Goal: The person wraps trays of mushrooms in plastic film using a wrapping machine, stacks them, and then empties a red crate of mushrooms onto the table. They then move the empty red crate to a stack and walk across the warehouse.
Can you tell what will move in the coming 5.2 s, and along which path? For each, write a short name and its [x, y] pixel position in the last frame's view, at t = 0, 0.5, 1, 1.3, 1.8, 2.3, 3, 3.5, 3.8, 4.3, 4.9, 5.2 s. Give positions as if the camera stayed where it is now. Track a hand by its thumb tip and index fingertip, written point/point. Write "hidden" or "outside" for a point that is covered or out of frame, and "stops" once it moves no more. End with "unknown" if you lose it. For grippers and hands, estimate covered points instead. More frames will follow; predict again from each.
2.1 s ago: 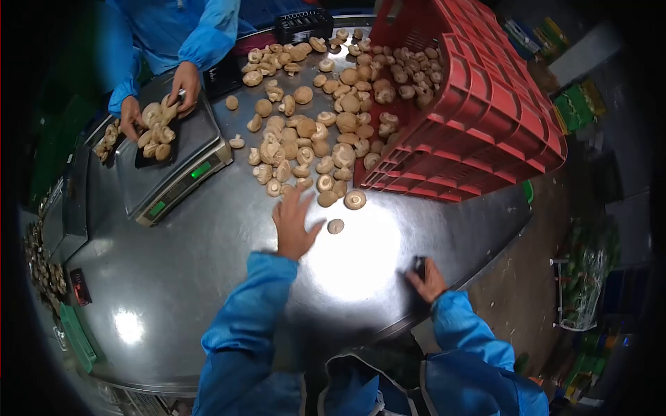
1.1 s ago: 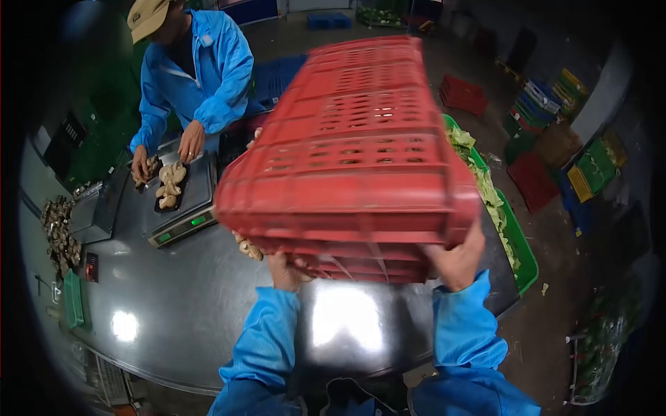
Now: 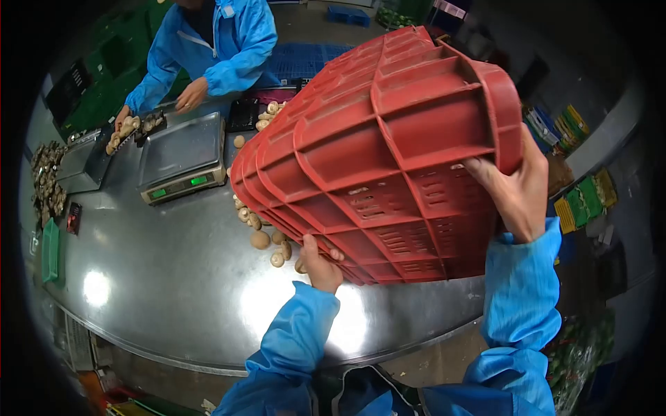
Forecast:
red plastic mushroom crate: [380, 166] [382, 169] [421, 168] [488, 194] [538, 285] [552, 292] [568, 244] [576, 215] [561, 192] [536, 179] [520, 147] [507, 129]
red plastic crate: hidden hidden hidden hidden [529, 186] [529, 186] [529, 186] [529, 186] [529, 186] [529, 186] [504, 142] [493, 125]
left hand: [302, 225]/[320, 226] [329, 239]/[353, 237] [356, 230]/[373, 229] [424, 221]/[426, 236] [535, 320]/[530, 308] [572, 334]/[574, 323] [586, 254]/[583, 248] [578, 203]/[576, 205] [558, 185]/[559, 188] [534, 175]/[533, 177] [518, 141]/[517, 143] [506, 118]/[504, 120]
right hand: [462, 146]/[486, 109] [430, 128]/[447, 93] [490, 147]/[500, 117] [568, 205]/[571, 188] [515, 358]/[507, 346] [511, 356]/[496, 356] [558, 287]/[552, 286] [589, 223]/[589, 222] [575, 184]/[575, 183] [549, 190]/[542, 194] [530, 154]/[528, 160] [516, 137]/[512, 143]

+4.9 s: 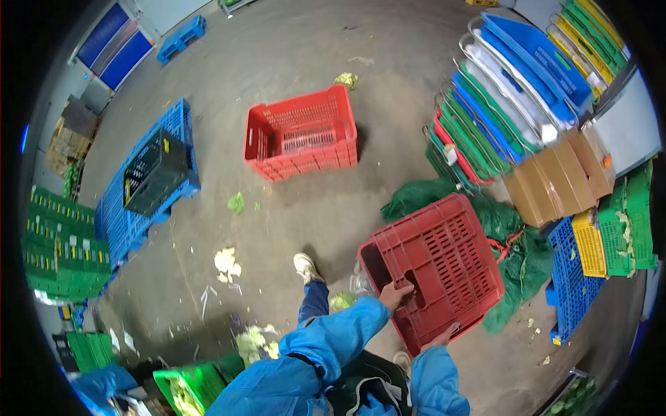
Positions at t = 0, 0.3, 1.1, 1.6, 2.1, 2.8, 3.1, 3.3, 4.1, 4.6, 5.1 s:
red plastic mushroom crate: [439, 268] [406, 175] [406, 160] [397, 144] [397, 144] hidden hidden hidden hidden hidden hidden
red plastic crate: [375, 270] [351, 187] [357, 166] [381, 222] [381, 222] hidden hidden hidden hidden [332, 40] [337, 14]
light red plastic crate: [302, 133] [302, 133] [303, 122] [269, 88] [221, 4] [412, 138] [387, 151] [401, 159] [361, 95] [349, 17] outside
left hand: [412, 286]/[411, 284] [367, 170]/[368, 170] [285, 155]/[282, 155] [232, 73]/[231, 81] [131, 41]/[140, 40] [328, 218]/[335, 229] [356, 176]/[341, 173] [326, 189]/[300, 184] [340, 120]/[320, 115] [318, 25]/[314, 31] [331, 2]/[329, 6]
right hand: [461, 324]/[458, 325] [429, 220]/[427, 227] [420, 199]/[414, 206] [373, 168]/[371, 176] [274, 82]/[269, 97] [516, 173]/[538, 174] [475, 203]/[483, 210] [486, 181]/[493, 191] [404, 120]/[399, 129] [354, 21]/[359, 37] outside/[365, 11]

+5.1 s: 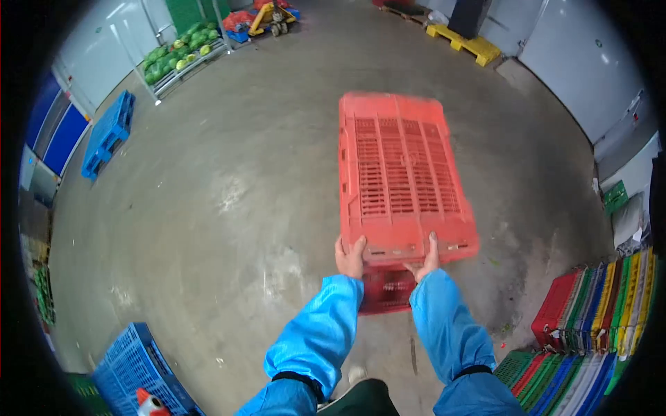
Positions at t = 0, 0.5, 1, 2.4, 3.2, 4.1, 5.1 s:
red plastic crate: [385, 296] [390, 230] hidden [408, 70] [411, 35] hidden [405, 5]
light red plastic crate: [404, 177] [412, 130] [406, 161] [422, 45] [418, 24] [414, 27] outside
left hand: [360, 237]/[346, 231] [374, 161]/[361, 158] [385, 216]/[361, 207] [404, 51]/[395, 54] [404, 29]/[398, 32] [419, 24]/[422, 29] [403, 3]/[396, 2]
right hand: [434, 233]/[426, 242] [438, 159]/[435, 185] [450, 220]/[442, 233] [432, 55]/[429, 72] [428, 28]/[425, 36] [444, 32]/[445, 36] [415, 0]/[413, 6]

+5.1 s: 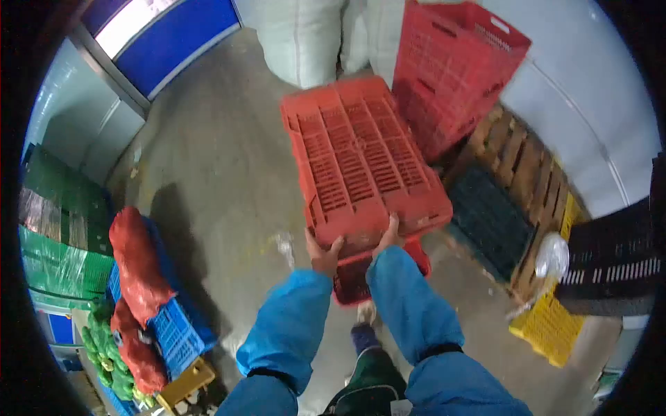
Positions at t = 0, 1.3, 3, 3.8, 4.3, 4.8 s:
red plastic crate: [356, 283] [362, 111] hidden hidden hidden hidden
light red plastic crate: [362, 164] [349, 47] hidden hidden hidden hidden
left hand: [340, 240]/[311, 225] [324, 70]/[320, 69] unknown
right hand: [397, 206]/[388, 221] [386, 232]/[388, 243] outside unknown

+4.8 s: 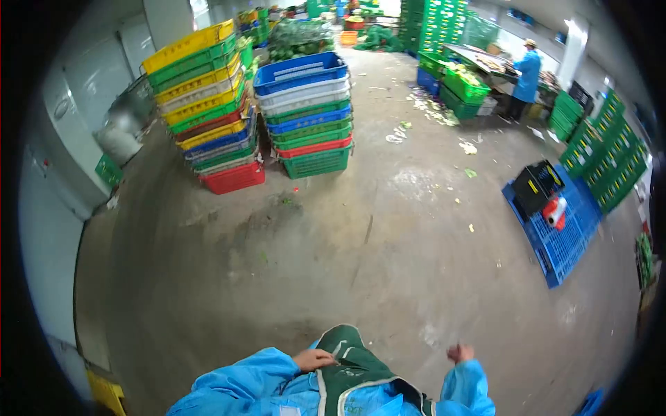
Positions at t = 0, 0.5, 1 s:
left hand: [332, 361]/[336, 360] [372, 174]/[376, 177] [386, 133]/[386, 137]
right hand: [457, 347]/[453, 348] [464, 243]/[463, 247] [458, 162]/[458, 165]

